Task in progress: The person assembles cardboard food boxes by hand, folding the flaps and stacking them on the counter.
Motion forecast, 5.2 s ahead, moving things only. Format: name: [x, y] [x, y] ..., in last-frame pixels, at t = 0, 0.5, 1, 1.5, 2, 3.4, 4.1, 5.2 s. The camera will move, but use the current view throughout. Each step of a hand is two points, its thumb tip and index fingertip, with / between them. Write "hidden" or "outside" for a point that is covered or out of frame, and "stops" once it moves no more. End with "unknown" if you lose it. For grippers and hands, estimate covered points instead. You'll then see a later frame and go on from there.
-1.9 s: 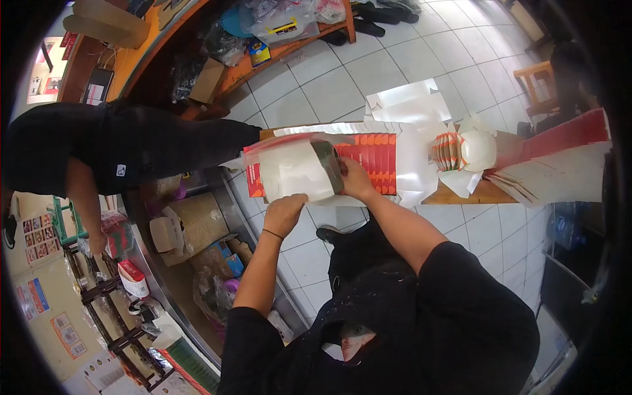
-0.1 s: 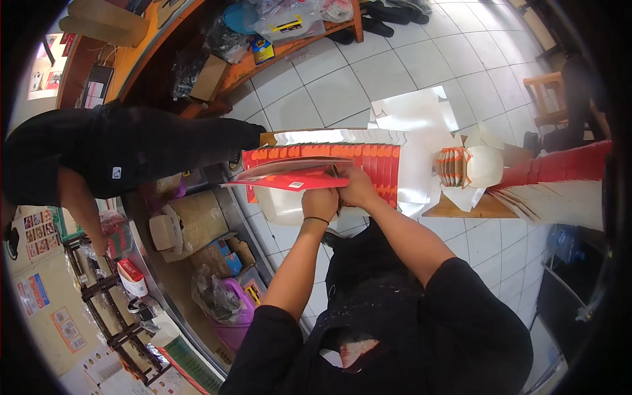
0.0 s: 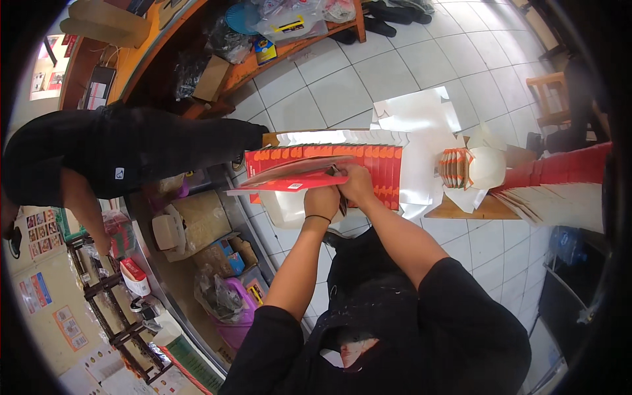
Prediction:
red and green cardboard food box with white inside: [291, 194] [289, 201] [288, 206] [282, 216] stops
red and green cardboard food box with white inside: hidden hidden outside outside outside outside [212, 390] [324, 319]
left hand: [331, 176]/[328, 180] [322, 212]/[308, 201] [274, 318]/[268, 319] outside outside outside [239, 394]/[233, 392] [319, 322]/[312, 317]
right hand: [333, 173]/[334, 168] [331, 185]/[340, 166] [308, 218]/[294, 195] [290, 318]/[276, 316] [299, 323]/[291, 321] [327, 324]/[317, 319] [240, 392]/[221, 392] [341, 315]/[336, 313]

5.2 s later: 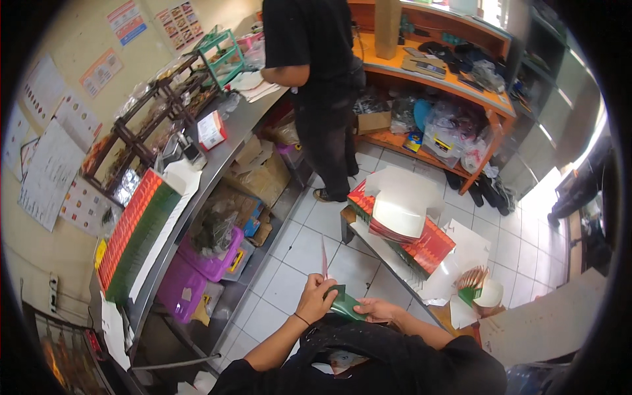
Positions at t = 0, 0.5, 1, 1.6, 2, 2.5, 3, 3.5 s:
red and green cardboard food box with white inside: [341, 296] [328, 286] [335, 293] [336, 293] [361, 293] [368, 299] [360, 296] [299, 284]
left hand: [337, 293]/[339, 284] [329, 295]/[326, 293] [335, 297]/[331, 298] [297, 291]/[306, 290] [339, 309]/[343, 310] [346, 309]/[346, 299] [333, 299]/[326, 291] [288, 289]/[291, 295]
right hand: [355, 304]/[346, 304] [359, 288]/[353, 285] [352, 291]/[351, 283] [379, 307]/[374, 296] [371, 314]/[360, 315] [359, 307]/[349, 307] [351, 305]/[341, 302] [308, 269]/[313, 248]

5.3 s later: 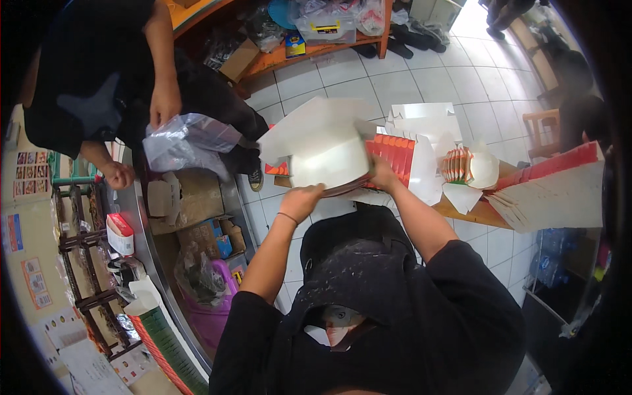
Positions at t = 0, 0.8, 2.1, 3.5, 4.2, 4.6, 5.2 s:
red and green cardboard food box with white inside: [324, 158] [309, 166] stops
left hand: [323, 193]/[321, 191] [350, 167]/[344, 165] [253, 276]/[241, 278] outside outside outside outside
right hand: [368, 162]/[365, 154] [350, 161]/[352, 157] [385, 201]/[386, 191] [341, 295]/[339, 283] [346, 307]/[345, 295] [344, 310]/[343, 298] [349, 306]/[346, 296]

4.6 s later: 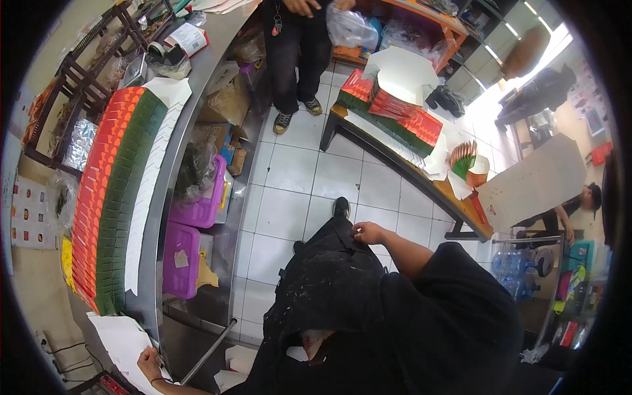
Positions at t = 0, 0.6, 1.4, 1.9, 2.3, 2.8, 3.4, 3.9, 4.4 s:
red and green cardboard food box with white inside: [126, 346] [124, 346] [123, 353] [127, 352] [129, 349] [130, 352] [126, 358] hidden [407, 177]
left hand: [152, 344]/[153, 346] [147, 351]/[151, 355] [138, 354]/[144, 355] [149, 341]/[150, 345] [157, 344]/[153, 350] [153, 345]/[156, 351] [139, 359]/[140, 364] unknown
right hand: [356, 236]/[353, 228] [357, 238]/[354, 231] [353, 232]/[348, 225] [350, 225]/[347, 217] [350, 227]/[347, 219] [352, 227]/[348, 220] [353, 226]/[348, 219] [224, 345]/[171, 351] [387, 196]/[384, 195]

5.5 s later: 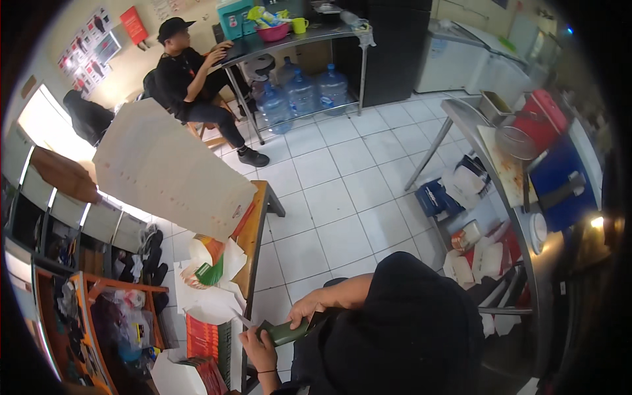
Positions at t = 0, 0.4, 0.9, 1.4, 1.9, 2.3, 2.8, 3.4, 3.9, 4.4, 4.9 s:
red and green cardboard food box with white inside: [278, 333] [280, 332] [243, 373] [237, 380] [236, 372] [253, 369] [275, 346] [280, 351] [269, 366] [286, 379] outside
left hand: [273, 331]/[268, 325] [282, 331]/[276, 327] [273, 363]/[271, 365] [263, 361]/[270, 361] [263, 384]/[265, 378] [267, 373]/[259, 375] [281, 352]/[274, 350] [283, 351]/[274, 350] [282, 356]/[290, 355] [294, 366]/[304, 366] outside
right hand: [293, 330]/[288, 334] [289, 327]/[280, 326] [270, 355]/[260, 351] [261, 345]/[254, 342] [263, 305]/[240, 298] [289, 337]/[285, 340] [293, 321]/[297, 325] [293, 333]/[296, 337] [267, 333]/[254, 326] [292, 351]/[279, 352] [293, 394]/[288, 394]

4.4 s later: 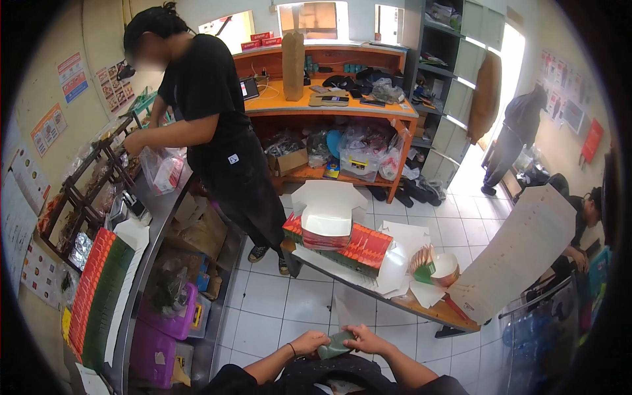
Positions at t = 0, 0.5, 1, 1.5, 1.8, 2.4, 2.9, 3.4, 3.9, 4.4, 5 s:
red and green cardboard food box with white inside: [337, 341] [285, 329] [309, 211] [330, 205] [330, 209] [324, 205] [332, 211] [317, 211] [317, 211] [317, 211] hidden
red and green cardboard food box with white inside: hidden hidden hidden hidden hidden hidden outside outside outside [77, 372] [255, 358]
left hand: [330, 337]/[325, 345] [284, 340]/[285, 335] [303, 256]/[305, 254] [310, 240]/[313, 239] [327, 242]/[329, 239] [347, 225]/[341, 228] [325, 233]/[314, 223] [236, 289]/[223, 286] outside [111, 394]/[106, 385] [258, 355]/[269, 359]
right hand: [344, 340]/[344, 325] [304, 331]/[302, 323] [355, 238]/[356, 231] [351, 238]/[352, 231] [349, 240]/[349, 230] [351, 227]/[350, 227] [366, 225]/[367, 225] [370, 210]/[378, 205] [201, 297]/[195, 289] [103, 359]/[80, 329] [271, 343]/[266, 338]

